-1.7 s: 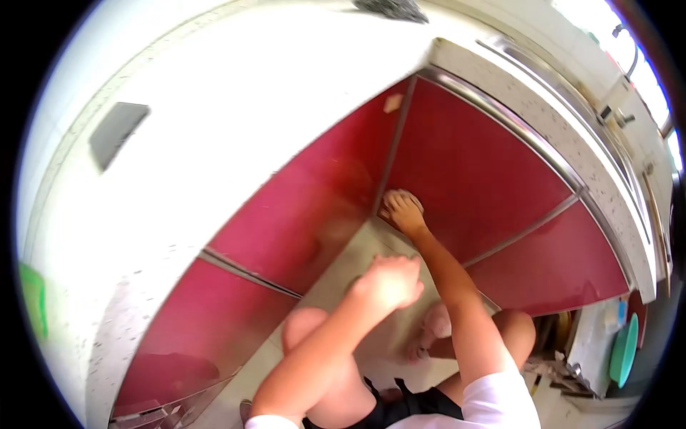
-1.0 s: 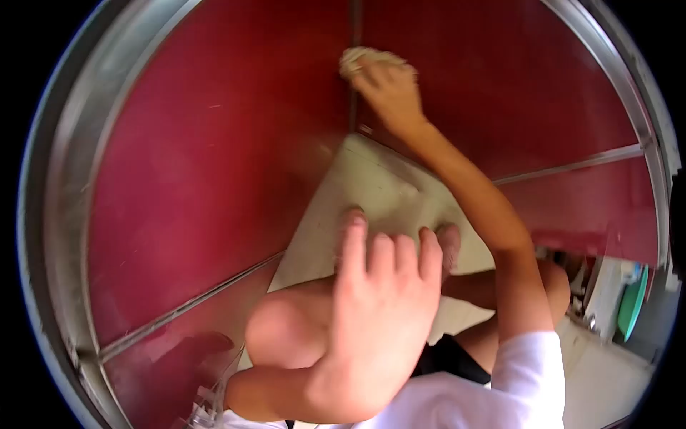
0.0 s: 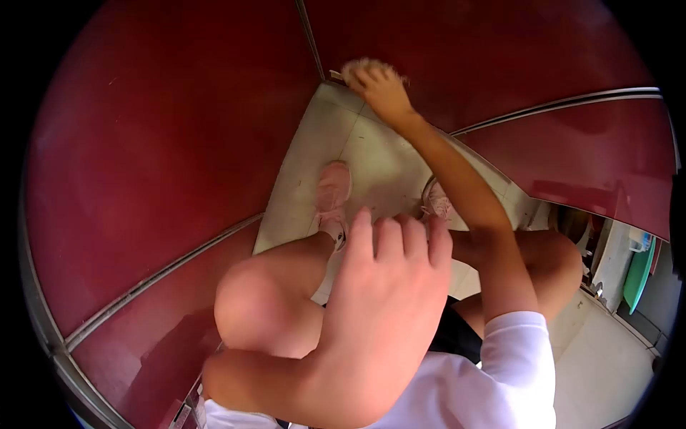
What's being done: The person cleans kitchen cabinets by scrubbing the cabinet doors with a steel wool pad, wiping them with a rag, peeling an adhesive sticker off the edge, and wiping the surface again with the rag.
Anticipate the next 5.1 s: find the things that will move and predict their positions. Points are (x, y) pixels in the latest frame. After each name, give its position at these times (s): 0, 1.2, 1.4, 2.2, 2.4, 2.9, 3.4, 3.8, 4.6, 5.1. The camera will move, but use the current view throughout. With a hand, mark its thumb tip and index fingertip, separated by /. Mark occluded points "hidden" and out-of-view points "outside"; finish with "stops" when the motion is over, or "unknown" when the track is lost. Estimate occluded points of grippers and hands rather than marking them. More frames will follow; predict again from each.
beige cleaning rag: (367, 71) (413, 97) (526, 54) (632, 101) (525, 85) (461, 108) (455, 115) (449, 145) (341, 85) (432, 128)
left hand: (418, 277)/(422, 223) (422, 301)/(430, 265) (443, 306)/(450, 272) (430, 326)/(446, 288) (431, 321)/(447, 281) (420, 316)/(435, 278) (415, 319)/(425, 274) (392, 334)/(407, 287) (389, 294)/(391, 274) (397, 307)/(397, 296)
right hand: (365, 89)/(352, 77) (420, 107)/(407, 94) (516, 61)/(521, 22) (601, 104)/(622, 86) (509, 112)/(519, 90) (469, 129)/(460, 107) (457, 130)/(446, 120) (445, 146)/(454, 141) (349, 83)/(347, 78) (437, 123)/(434, 118)

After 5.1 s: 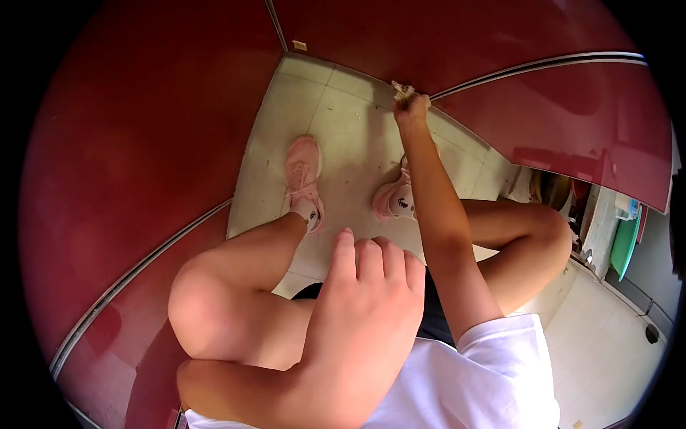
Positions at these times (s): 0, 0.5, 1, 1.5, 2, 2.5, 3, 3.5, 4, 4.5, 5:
beige cleaning rag: (406, 95) (321, 62) (307, 46) (357, 79) (461, 204) (464, 189) (456, 194) (459, 175) (464, 170) (468, 171) (481, 171)
small white adhesive sticker: (299, 45) (299, 45) (299, 45) (299, 45) (299, 45) (294, 45) (291, 46) (291, 45) (290, 48) (278, 76) (251, 151)
left hand: (384, 290)/(383, 278) (408, 255)/(410, 232) (403, 286)/(407, 250) (379, 260)/(371, 234) (298, 74)/(296, 78) (294, 45)/(296, 46) (290, 45)/(297, 48) (290, 46)/(297, 51) (287, 53)/(293, 57) (274, 84)/(278, 88) (240, 162)/(247, 158)
right hand: (411, 90)/(407, 85) (328, 57)/(324, 52) (313, 44)/(312, 39) (357, 87)/(350, 68) (505, 220)/(481, 185) (501, 195)/(477, 175) (495, 206)/(466, 175) (496, 190)/(466, 159) (502, 188)/(472, 151) (504, 186)/(473, 148) (513, 193)/(500, 150)

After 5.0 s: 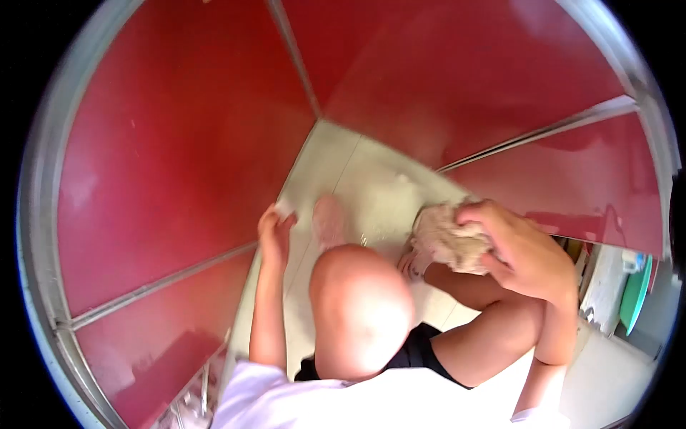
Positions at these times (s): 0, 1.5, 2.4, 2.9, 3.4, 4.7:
small white adhesive sticker: (284, 208) (582, 360) (584, 365) (583, 349) (575, 337) (582, 346)
left hand: (274, 215)/(281, 213) (541, 327)/(538, 330) (550, 318)/(540, 321) (560, 298)/(546, 283) (553, 296)/(559, 249) (572, 301)/(562, 270)
right hand: (482, 253)/(463, 218) (596, 322)/(569, 290) (583, 309)/(580, 276) (580, 297)/(579, 261) (577, 290)/(578, 256) (584, 299)/(564, 283)

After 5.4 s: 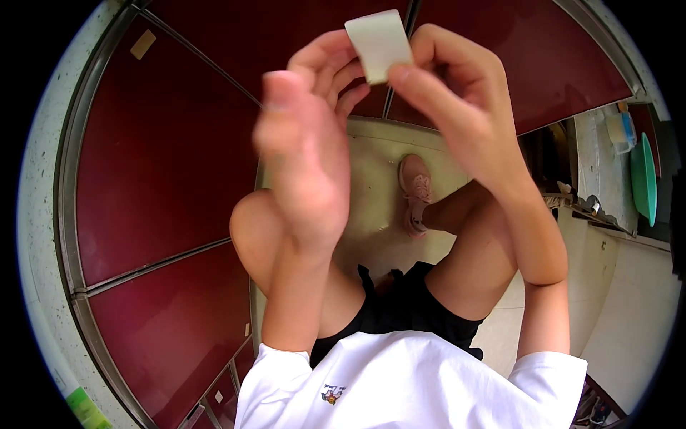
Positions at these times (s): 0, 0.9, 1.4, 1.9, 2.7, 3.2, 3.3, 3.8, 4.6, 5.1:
beige cleaning rag: hidden hidden hidden hidden hidden hidden hidden hidden (290, 20) outside
small white adhesive sticker: (378, 45) (360, 73) (584, 144) (597, 207) hidden hidden hidden hidden hidden hidden
left hand: (242, 68)/(350, 30) (283, 74)/(313, 46) (293, 83)/(320, 63) (367, 90)/(385, 82) (416, 130)/(421, 121) unknown
right hand: (389, 72)/(408, 84) (408, 126)/(406, 128) (589, 155)/(578, 150) (597, 215)/(600, 216) (590, 183)/(598, 165) (327, 224)/(305, 201) (319, 235)/(295, 210) (366, 137)/(344, 113) (281, 53)/outside outside

